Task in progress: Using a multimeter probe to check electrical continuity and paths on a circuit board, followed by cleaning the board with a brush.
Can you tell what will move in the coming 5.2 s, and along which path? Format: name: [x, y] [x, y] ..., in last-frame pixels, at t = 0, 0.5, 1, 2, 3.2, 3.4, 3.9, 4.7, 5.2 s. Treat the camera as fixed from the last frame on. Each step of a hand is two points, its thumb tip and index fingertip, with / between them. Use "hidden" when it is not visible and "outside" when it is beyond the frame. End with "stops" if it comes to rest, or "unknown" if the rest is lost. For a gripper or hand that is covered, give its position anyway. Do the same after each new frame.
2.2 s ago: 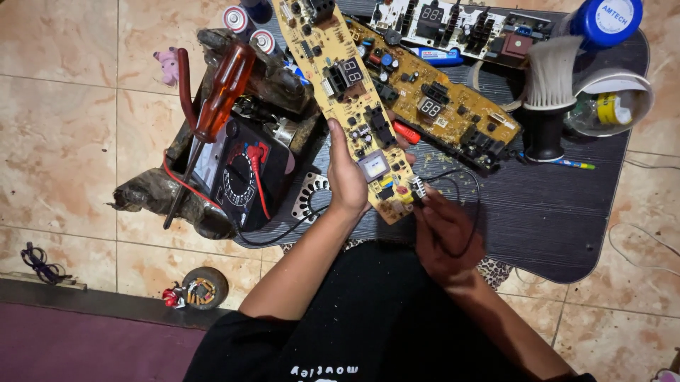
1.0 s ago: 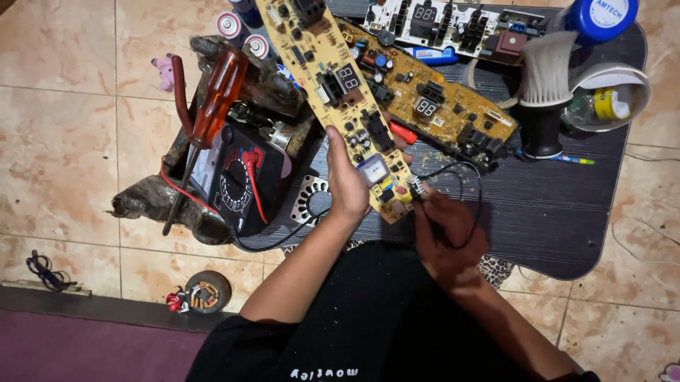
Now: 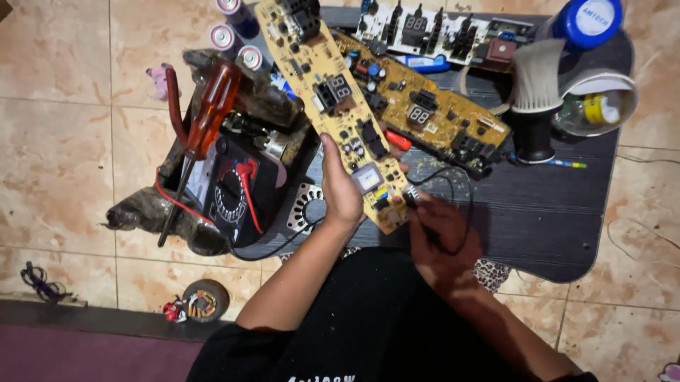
long pale yellow circuit board: [330, 93] [336, 96] [345, 105] [351, 116] [343, 109] [341, 108] [341, 107] [340, 107] [350, 111]
left hand: [319, 139]/[382, 129] [324, 139]/[384, 126] [330, 149]/[390, 131] [332, 157]/[395, 139] [329, 149]/[390, 133] [327, 149]/[388, 132] [329, 146]/[391, 130] [327, 146]/[391, 129] [342, 151]/[391, 139]
right hand: [403, 212]/[412, 214] [398, 202]/[439, 206] [415, 213]/[425, 215] [414, 211]/[422, 218] [413, 217]/[420, 218] [415, 213]/[422, 216] [416, 218]/[421, 218] [413, 213]/[422, 208] [413, 212]/[421, 210]

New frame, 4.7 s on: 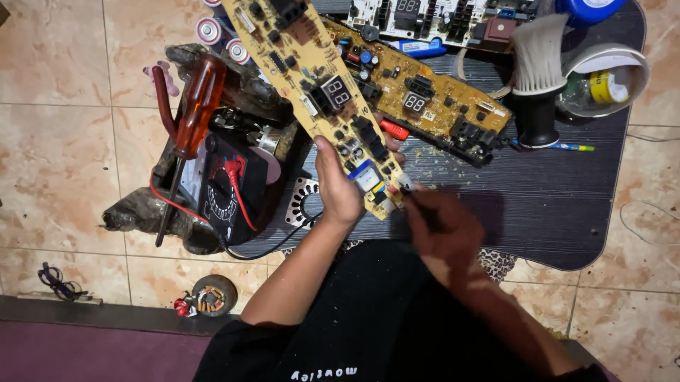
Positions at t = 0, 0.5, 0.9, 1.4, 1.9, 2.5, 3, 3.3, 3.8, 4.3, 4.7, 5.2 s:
long pale yellow circuit board: [324, 99] [336, 102] [334, 100] [336, 100] [334, 98] [338, 102] [341, 103] [341, 103] [339, 106] [342, 105] [344, 57] [372, 39]
black multimeter probe: [426, 214] [429, 217] [424, 215] [426, 218] [427, 212] [436, 208] [432, 212] [431, 210] [436, 213] [429, 217] [496, 187] [431, 249]
left hand: [313, 140]/[378, 119] [329, 144]/[380, 129] [319, 143]/[378, 133] [324, 144]/[382, 132] [335, 146]/[382, 123] [325, 146]/[377, 132] [330, 147]/[381, 131] [330, 146]/[383, 131] [329, 154]/[382, 134] [333, 154]/[378, 134] [315, 111]/[392, 97] [346, 96]/[420, 85]
right hand: [407, 204]/[415, 199] [406, 203]/[414, 201] [404, 201]/[411, 200] [404, 204]/[413, 202] [406, 200]/[412, 200] [411, 198]/[416, 198] [411, 199]/[413, 197] [406, 196]/[414, 197] [415, 204]/[419, 201] [406, 205]/[407, 202] [487, 177]/[476, 194] [438, 289]/[426, 282]

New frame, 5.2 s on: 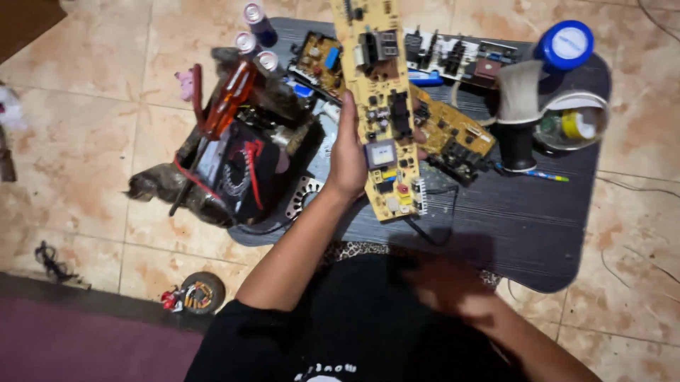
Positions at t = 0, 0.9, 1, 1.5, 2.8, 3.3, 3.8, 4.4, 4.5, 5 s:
long pale yellow circuit board: [375, 53] [349, 55] [348, 54] [344, 41] [326, 62] [340, 65] [352, 66] [341, 53] [336, 56] [336, 65]
black-handled brush with white bristles: [517, 120] [516, 118] [515, 120] [516, 177] [445, 180] [436, 174] [433, 173] [444, 180] [448, 181] [442, 173]
left hand: [350, 95]/[411, 95] [316, 107]/[393, 100] [313, 106]/[392, 99] [326, 89]/[383, 84] [326, 121]/[343, 77] [335, 121]/[369, 83] [344, 132]/[372, 103] [334, 114]/[365, 79] [332, 117]/[356, 79] [328, 119]/[368, 77]
right hand: [417, 291]/[407, 285] [501, 157]/[541, 142] [501, 155]/[538, 138] [532, 212]/[572, 186] [449, 209]/[467, 199] [432, 208]/[455, 194] [439, 204]/[455, 188] [451, 212]/[461, 192] [459, 212]/[470, 191] [468, 194]/[486, 176]

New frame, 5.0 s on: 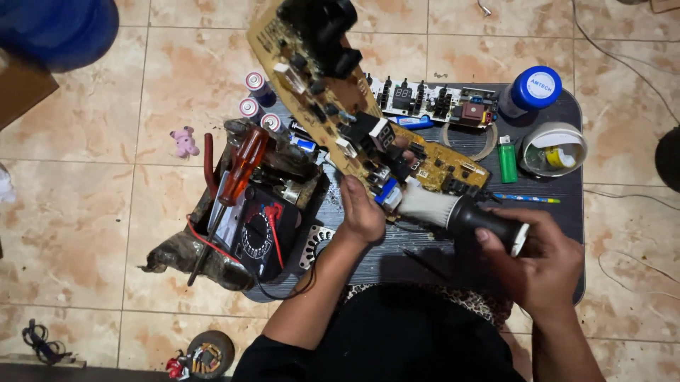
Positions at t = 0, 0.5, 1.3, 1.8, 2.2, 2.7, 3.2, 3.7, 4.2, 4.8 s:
long pale yellow circuit board: [353, 132] [349, 135] [343, 136] [341, 133] [344, 135] [347, 141] [344, 133] [384, 109] [414, 55] [373, 60]
black multimeter probe: [418, 260] [418, 260] [418, 260] [418, 260] [418, 260] [418, 260] [418, 260] [418, 260] [435, 269] [462, 182]
black-handled brush with white bristles: [455, 213] [446, 217] [442, 225] [463, 220] [441, 215] [432, 216] [431, 219] [485, 151] [507, 152] [507, 152]
left hand: [352, 181]/[381, 138] [346, 180]/[380, 139] [334, 174]/[379, 145] [335, 179]/[341, 147] [338, 175]/[368, 144] [342, 181]/[369, 158] [335, 180]/[353, 148] [343, 145]/[417, 138] [361, 100]/[363, 83] [352, 95]/[412, 70]
right hand: [485, 232]/[499, 214] [469, 234]/[480, 214] [460, 248]/[472, 230] [478, 249]/[497, 236] [443, 245]/[460, 236] [431, 243]/[443, 233] [432, 247]/[440, 233] [499, 187]/[505, 180] [438, 281]/[428, 263] [466, 166]/[450, 165]

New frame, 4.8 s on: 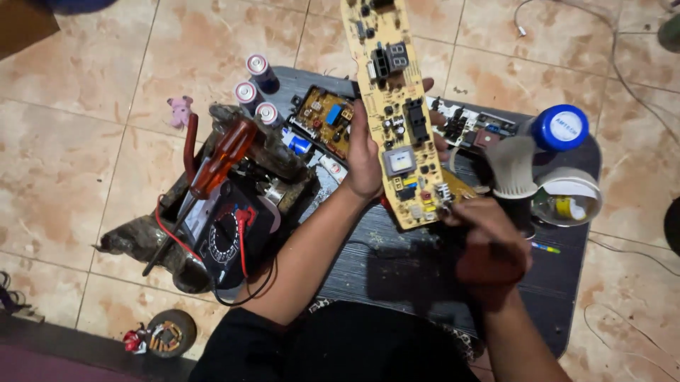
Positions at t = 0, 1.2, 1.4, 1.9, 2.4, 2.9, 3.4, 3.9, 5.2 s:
long pale yellow circuit board: [387, 66] [433, 105] [445, 116] [440, 144] [433, 156] [443, 162] [437, 163] [433, 163] [439, 160]
black multimeter probe: [459, 218] [507, 237] [515, 238] [578, 173] [522, 144] [513, 153] [506, 145] [496, 144] [493, 141]
left hand: [356, 101]/[428, 85] [375, 110]/[463, 133] [406, 122]/[462, 142] [402, 133]/[459, 158] [421, 147]/[426, 167] [446, 159]/[443, 117] [434, 156]/[426, 106] [430, 166]/[412, 114] [443, 152]/[414, 99]
right hand: [466, 205]/[450, 198] [502, 233]/[492, 218] [514, 232]/[501, 216] [567, 158]/[542, 155] [497, 130]/[485, 133] [487, 139]/[486, 134] [481, 134]/[475, 129] [467, 130]/[466, 128] [470, 128]/[470, 125]

